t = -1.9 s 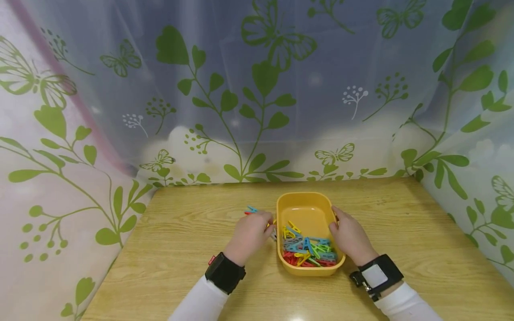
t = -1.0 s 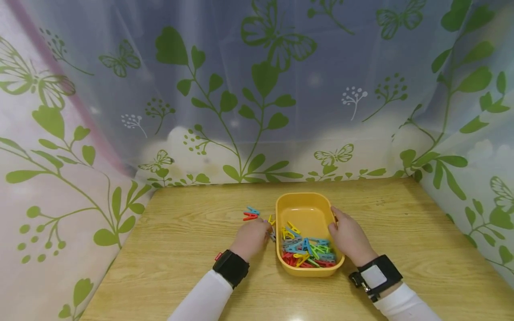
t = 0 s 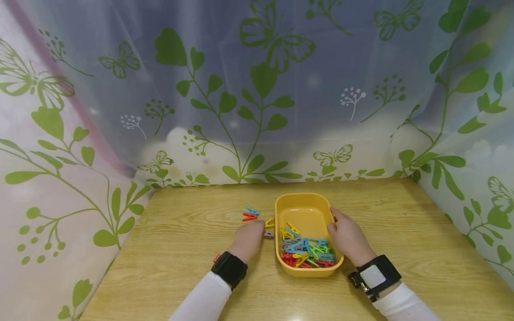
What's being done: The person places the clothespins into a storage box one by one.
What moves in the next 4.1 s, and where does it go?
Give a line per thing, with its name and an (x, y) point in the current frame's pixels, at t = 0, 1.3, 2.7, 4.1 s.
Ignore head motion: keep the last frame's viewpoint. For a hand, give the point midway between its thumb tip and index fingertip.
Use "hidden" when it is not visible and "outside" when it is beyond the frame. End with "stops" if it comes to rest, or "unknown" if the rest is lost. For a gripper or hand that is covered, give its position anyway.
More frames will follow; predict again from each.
gray clothespin: (269, 235) (313, 243) (313, 228) (313, 228)
left hand: (261, 229) (303, 237) (263, 218) (257, 225)

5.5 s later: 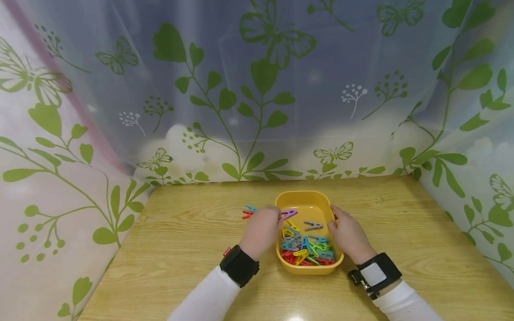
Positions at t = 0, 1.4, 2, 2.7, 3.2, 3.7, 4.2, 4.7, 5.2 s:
purple clothespin: (288, 214) (304, 236) stops
left hand: (279, 219) (286, 222) (261, 215) (269, 219) (273, 222) (267, 222) (262, 209) (284, 206) (295, 225)

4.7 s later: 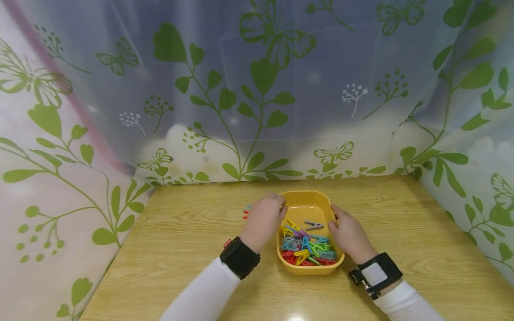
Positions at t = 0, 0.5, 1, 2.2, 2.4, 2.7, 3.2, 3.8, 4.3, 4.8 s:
red clothespin: (246, 215) (246, 215) (246, 215) (246, 215) (246, 215) (246, 215) (246, 215) (250, 215) (250, 215) (253, 203)
left hand: (284, 206) (296, 225) (297, 232) (280, 211) (267, 205) (256, 205) (248, 214) (244, 217) (243, 216) (248, 206)

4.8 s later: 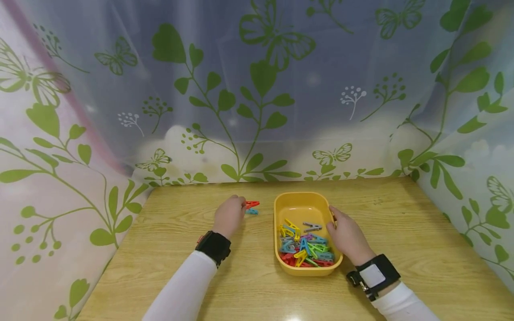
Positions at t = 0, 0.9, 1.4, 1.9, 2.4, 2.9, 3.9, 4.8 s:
red clothespin: (251, 204) (309, 228) (310, 238) (310, 239) (317, 236) stops
left hand: (246, 207) (297, 225) (302, 233) (300, 234) (291, 222) (267, 208) (243, 210) (241, 209)

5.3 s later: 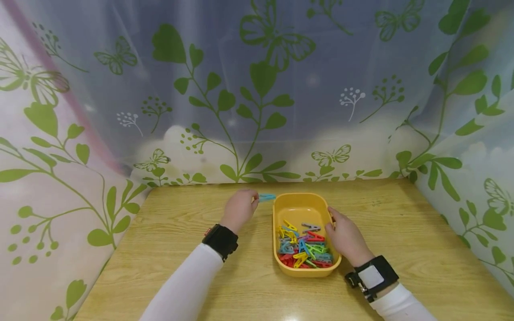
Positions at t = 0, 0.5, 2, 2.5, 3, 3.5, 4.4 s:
blue clothespin: (267, 197) (297, 213) (309, 238) stops
left hand: (258, 201) (287, 213) (297, 233) (294, 228) (278, 218) stops

